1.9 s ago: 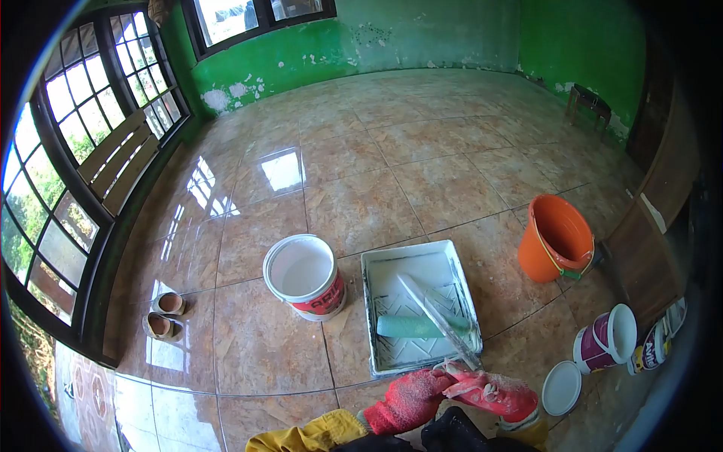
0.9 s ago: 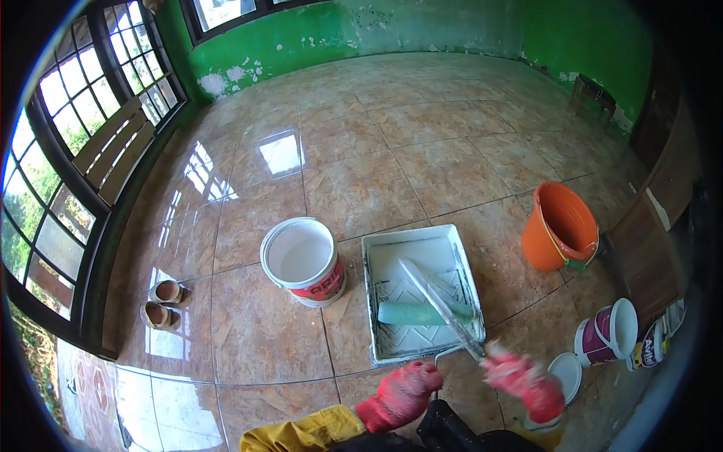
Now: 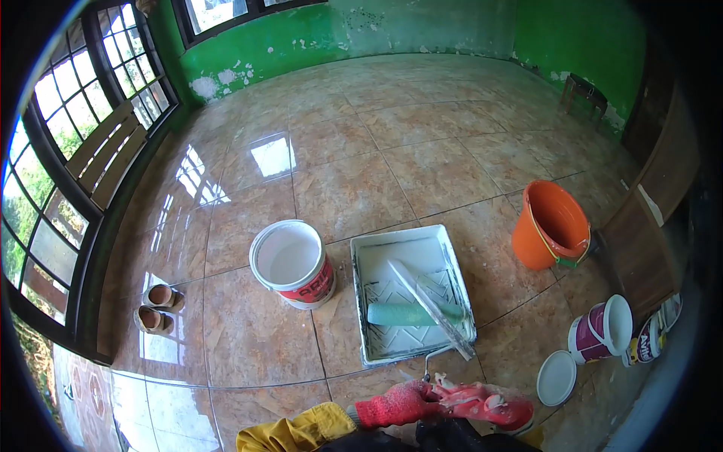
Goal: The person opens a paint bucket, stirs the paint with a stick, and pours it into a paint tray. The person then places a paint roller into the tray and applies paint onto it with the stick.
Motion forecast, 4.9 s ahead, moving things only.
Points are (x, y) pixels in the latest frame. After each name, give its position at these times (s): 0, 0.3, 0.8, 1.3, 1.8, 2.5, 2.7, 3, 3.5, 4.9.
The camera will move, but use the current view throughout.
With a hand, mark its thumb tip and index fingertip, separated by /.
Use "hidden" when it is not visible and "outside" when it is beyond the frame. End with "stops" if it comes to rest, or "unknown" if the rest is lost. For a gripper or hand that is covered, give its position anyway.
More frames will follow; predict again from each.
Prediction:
left hand: (446, 408)/(447, 408) (445, 385)/(451, 382) (459, 348)/(467, 339) (460, 348)/(458, 354) (456, 354)/(463, 348) (454, 352)/(458, 348) (450, 352)/(455, 344) (444, 350)/(445, 346) (445, 347)/(450, 345) (456, 364)/(456, 336)
right hand: (495, 344)/(446, 358) (512, 343)/(455, 351) (559, 316)/(511, 301) (540, 328)/(507, 299) (538, 340)/(496, 304) (502, 364)/(482, 333) (500, 370)/(483, 335) (492, 352)/(471, 331) (455, 357)/(446, 333) (448, 361)/(430, 361)

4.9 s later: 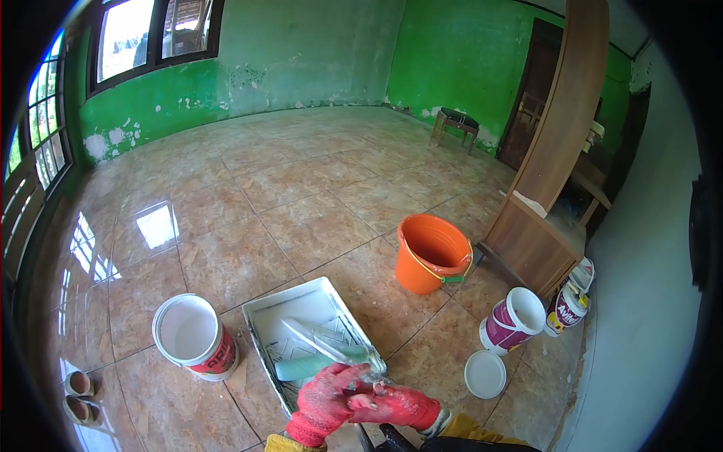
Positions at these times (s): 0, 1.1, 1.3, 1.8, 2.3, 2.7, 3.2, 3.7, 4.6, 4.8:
paint-coated stirring stick: (322, 346) (330, 348) (321, 345) (320, 335) (310, 339) (299, 344) (292, 340) (319, 324) (328, 329) (333, 332)
left hand: (371, 393)/(361, 370) (333, 381)/(331, 376) (247, 363)/(236, 354) (172, 334)/(157, 340) (168, 342)/(163, 337) (164, 335)/(160, 331) (163, 333)/(158, 328) (168, 340)/(159, 335) (181, 356)/(163, 354) (191, 363)/(167, 356)
right hand: (364, 393)/(347, 397) (363, 398)/(345, 376) (342, 374)/(349, 339) (361, 363)/(351, 345) (355, 365)/(342, 352) (347, 371)/(332, 359) (327, 367)/(315, 355) (360, 356)/(350, 343) (367, 356)/(357, 344) (378, 362)/(367, 350)

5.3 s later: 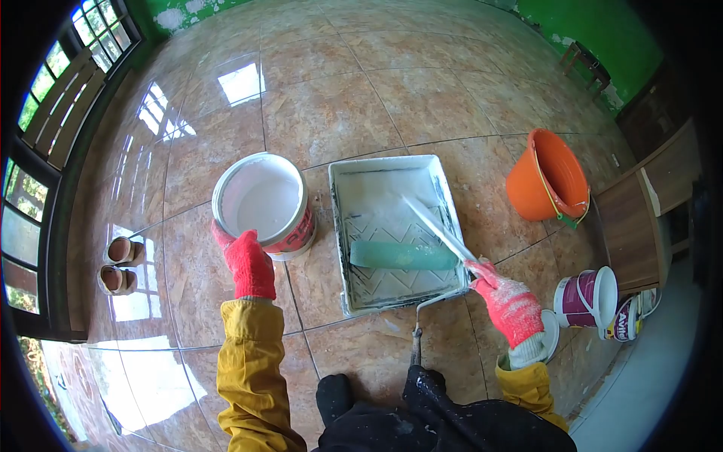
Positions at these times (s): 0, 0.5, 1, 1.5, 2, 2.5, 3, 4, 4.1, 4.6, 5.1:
paint-coated stirring stick: (441, 231) (442, 231) (437, 232) (433, 232) (439, 229) (414, 235) (394, 224) (450, 224) (439, 222) (407, 237) (444, 227)
white paint bucket with red label: (264, 206) (278, 198) (276, 196) stops
left hand: (250, 233)/(218, 215) (249, 221)/(230, 184) (249, 207)/(230, 210) (266, 217)/(242, 203) (257, 211)/(242, 195) stops
right hand: (478, 284)/(471, 266) (476, 287)/(471, 268) (473, 290)/(465, 270) (469, 287)/(463, 267) (477, 286)/(470, 268) (456, 291)/(446, 272) (436, 268)/(429, 248) (476, 270)/(476, 261) (466, 267)/(465, 256) (445, 284)/(440, 262) (481, 277)/(476, 254)

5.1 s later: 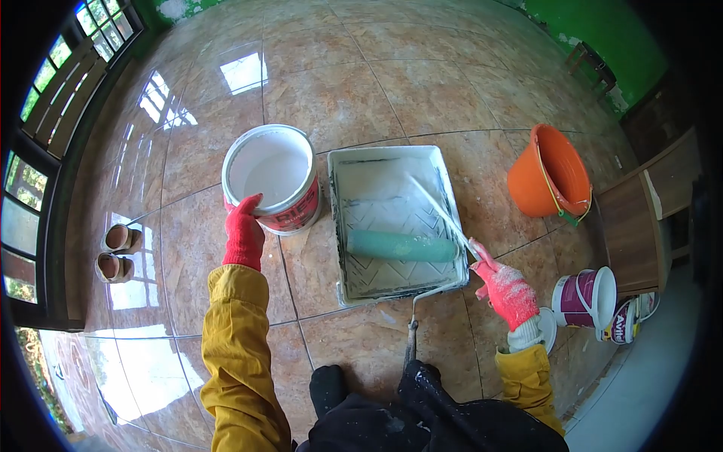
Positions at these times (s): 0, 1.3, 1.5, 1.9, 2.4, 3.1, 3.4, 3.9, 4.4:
paint-coated stirring stick: (443, 217) (451, 218) (456, 217) (459, 223) (455, 236) (445, 226) (432, 207) (417, 209) (447, 265)
green paint roller: (401, 246) (401, 246) (401, 246) (401, 246) (401, 246) (402, 239) (399, 213) stops
left hand: (256, 198)/(238, 181) (255, 197)/(239, 180) (254, 195)/(241, 181) (255, 197)/(240, 182) (250, 192)/(237, 183) (424, 317)/(427, 329) (427, 288)/(428, 303) stops
right hand: (479, 270)/(475, 246) (485, 269)/(483, 258) (486, 263)/(484, 261) (484, 254)/(475, 253) (488, 266)/(479, 255) (466, 295)/(467, 268) (458, 275)/(458, 251) (436, 278)/(437, 260) (483, 338)/(486, 312)

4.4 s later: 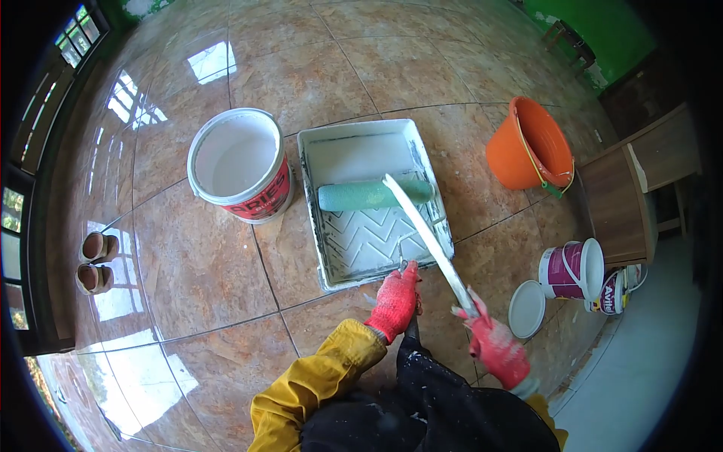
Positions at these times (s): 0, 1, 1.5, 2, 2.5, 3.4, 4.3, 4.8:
paint-coated stirring stick: (430, 243) (389, 215) (423, 243) (394, 206) (353, 191) (420, 244) (439, 258) (441, 246)
left hand: (412, 262)/(417, 282) (411, 272)/(413, 291) (410, 273)/(411, 293) (408, 273)/(410, 293) (411, 279)/(407, 297) (410, 281)/(410, 296) (408, 278)/(407, 295) (415, 284)/(412, 298)
right hand: (474, 317)/(475, 290) (441, 294)/(438, 259) (482, 318)/(485, 287) (450, 271)/(453, 242) (403, 255)/(393, 234) (469, 344)/(453, 326) (489, 328)/(474, 311) (465, 335)/(456, 310)

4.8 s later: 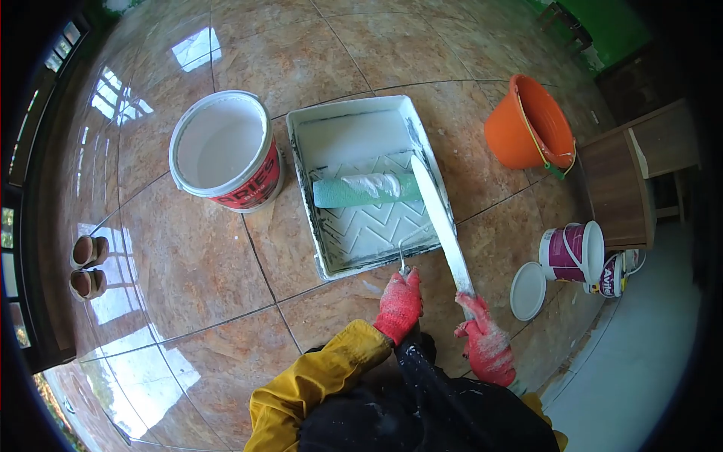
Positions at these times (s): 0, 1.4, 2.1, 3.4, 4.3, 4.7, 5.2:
paint-coated stirring stick: (444, 231) (399, 229) (405, 217) (423, 210) (398, 176) (395, 171) (419, 164)
green paint roller: (371, 190) (376, 196) (377, 195) (376, 182) (376, 205) stops
left hand: (417, 270)/(414, 285) (421, 283)/(412, 289) (415, 280)/(408, 292) (418, 262)/(415, 282) (417, 294)/(410, 304) (413, 294)/(407, 303) (404, 300)/(397, 308)
right hand: (472, 324)/(461, 298) (444, 337)/(426, 304) (454, 288)/(438, 263) (471, 304)/(454, 279) (442, 225)/(427, 217) (446, 223)/(433, 214) (465, 216)/(455, 202)

